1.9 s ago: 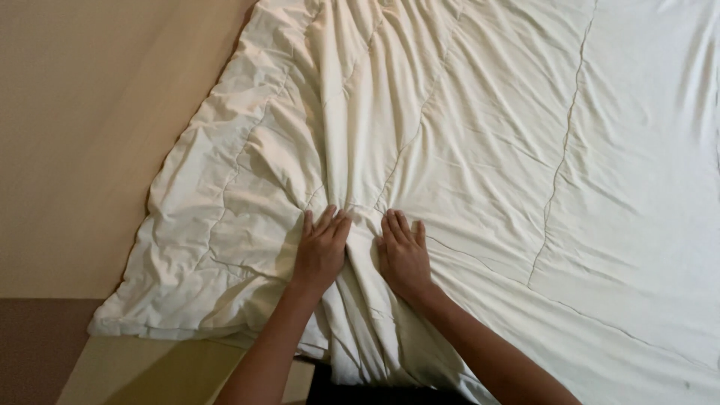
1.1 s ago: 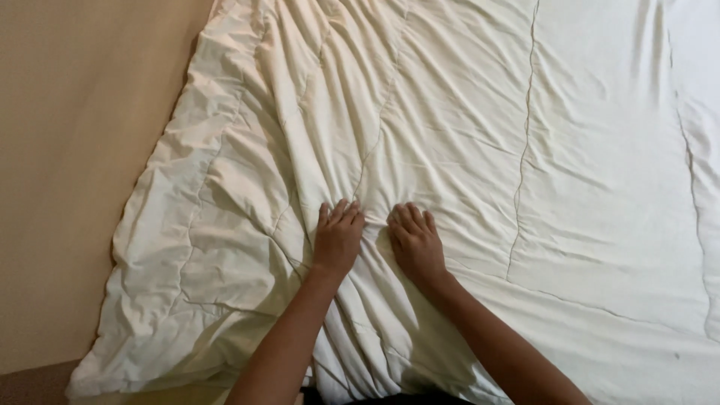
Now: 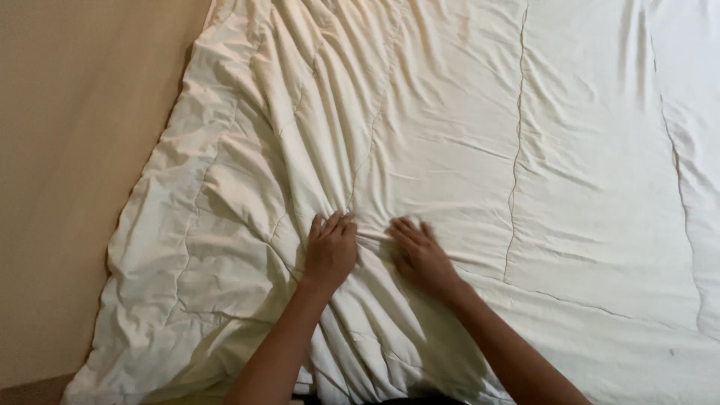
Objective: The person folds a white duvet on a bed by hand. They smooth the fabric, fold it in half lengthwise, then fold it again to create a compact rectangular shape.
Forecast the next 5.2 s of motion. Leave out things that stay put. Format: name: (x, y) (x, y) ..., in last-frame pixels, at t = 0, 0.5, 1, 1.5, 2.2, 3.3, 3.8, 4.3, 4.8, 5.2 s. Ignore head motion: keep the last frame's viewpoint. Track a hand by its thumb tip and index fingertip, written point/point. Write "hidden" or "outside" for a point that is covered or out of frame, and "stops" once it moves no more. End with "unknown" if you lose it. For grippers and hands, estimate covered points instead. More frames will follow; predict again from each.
white quilted duvet: (422, 189) (423, 194) (424, 195) (423, 190) (426, 186) (419, 180) (418, 174) (384, 187) (383, 186) (388, 190)
left hand: (351, 234)/(352, 227) (408, 252)/(409, 240) (406, 254)/(405, 247) (341, 233)/(348, 209) (336, 224)/(331, 218) (313, 231)/(298, 221) (304, 236)/(296, 235) (253, 271)/(255, 241) (266, 253)/(273, 229) (273, 248)/(278, 231)
right hand: (396, 251)/(391, 232) (429, 257)/(428, 242) (428, 259)/(426, 248) (382, 248)/(384, 221) (364, 233)/(360, 210) (331, 230)/(326, 216) (329, 231)/(324, 219) (269, 293)/(258, 254) (282, 268)/(287, 235) (300, 266)/(288, 235)

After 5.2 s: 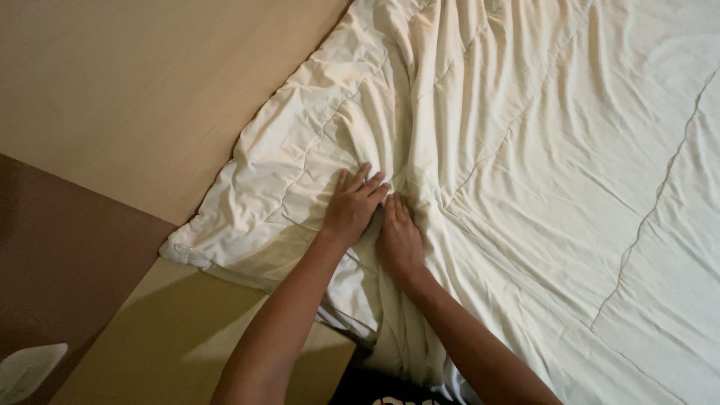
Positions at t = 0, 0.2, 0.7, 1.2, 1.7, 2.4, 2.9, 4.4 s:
white quilted duvet: (515, 191) (515, 187) (503, 182) (513, 182) (515, 186) (501, 179) (492, 179) (490, 183)
left hand: (378, 199)/(387, 186) (370, 201)/(379, 188) (333, 209)/(343, 191) (378, 191)/(367, 167) (354, 191)/(351, 185) (325, 209)/(320, 182) (300, 216)/(302, 204) (327, 233)/(324, 210)
right hand: (392, 226)/(393, 194) (389, 225)/(386, 197) (355, 230)/(351, 200) (398, 213)/(417, 183) (388, 204)/(386, 196) (355, 213)/(366, 183) (318, 237)/(324, 204) (357, 246)/(360, 209)

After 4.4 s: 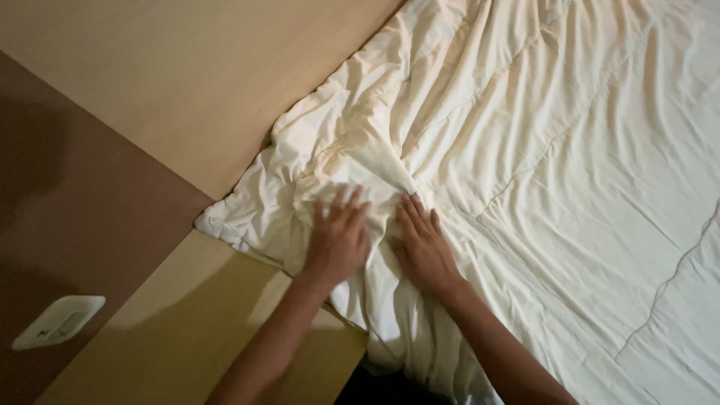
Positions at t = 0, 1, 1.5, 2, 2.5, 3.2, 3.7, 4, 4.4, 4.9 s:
white quilted duvet: (538, 194) (540, 205) (510, 263) (558, 325) (575, 340) (575, 349) (567, 351) (568, 351) (578, 375) (576, 366)
left hand: (364, 224)/(364, 201) (331, 241)/(329, 233) (341, 267)/(335, 235) (356, 327)/(351, 316) (380, 353)/(397, 336) (387, 362)/(394, 343) (434, 378)/(436, 370) (425, 382)/(423, 381) (456, 394)/(469, 381) (475, 388)/(477, 380)
right hand: (391, 241)/(398, 205) (364, 253)/(357, 233) (389, 297)/(389, 266) (412, 365)/(404, 342) outside/(406, 384) outside (447, 398)/(464, 391) outside/(450, 403) outside outside

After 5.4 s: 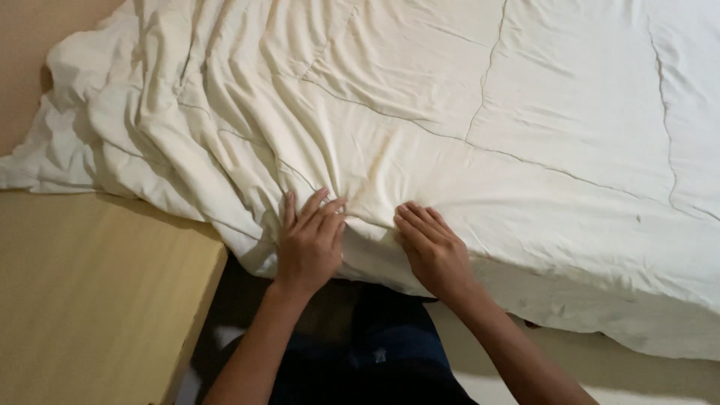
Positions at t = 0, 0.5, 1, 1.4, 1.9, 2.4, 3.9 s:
left hand: (343, 222)/(343, 216) (399, 224)/(400, 217) (391, 228)/(398, 221) (429, 245)/(435, 206) (429, 231)/(438, 221) (434, 238)/(442, 222) (411, 235)/(415, 203)
right hand: (401, 235)/(400, 214) (445, 232)/(436, 209) (438, 243)/(432, 221) (478, 251)/(484, 218) (486, 250)/(481, 229) (484, 255)/(486, 227) (443, 247)/(448, 210)

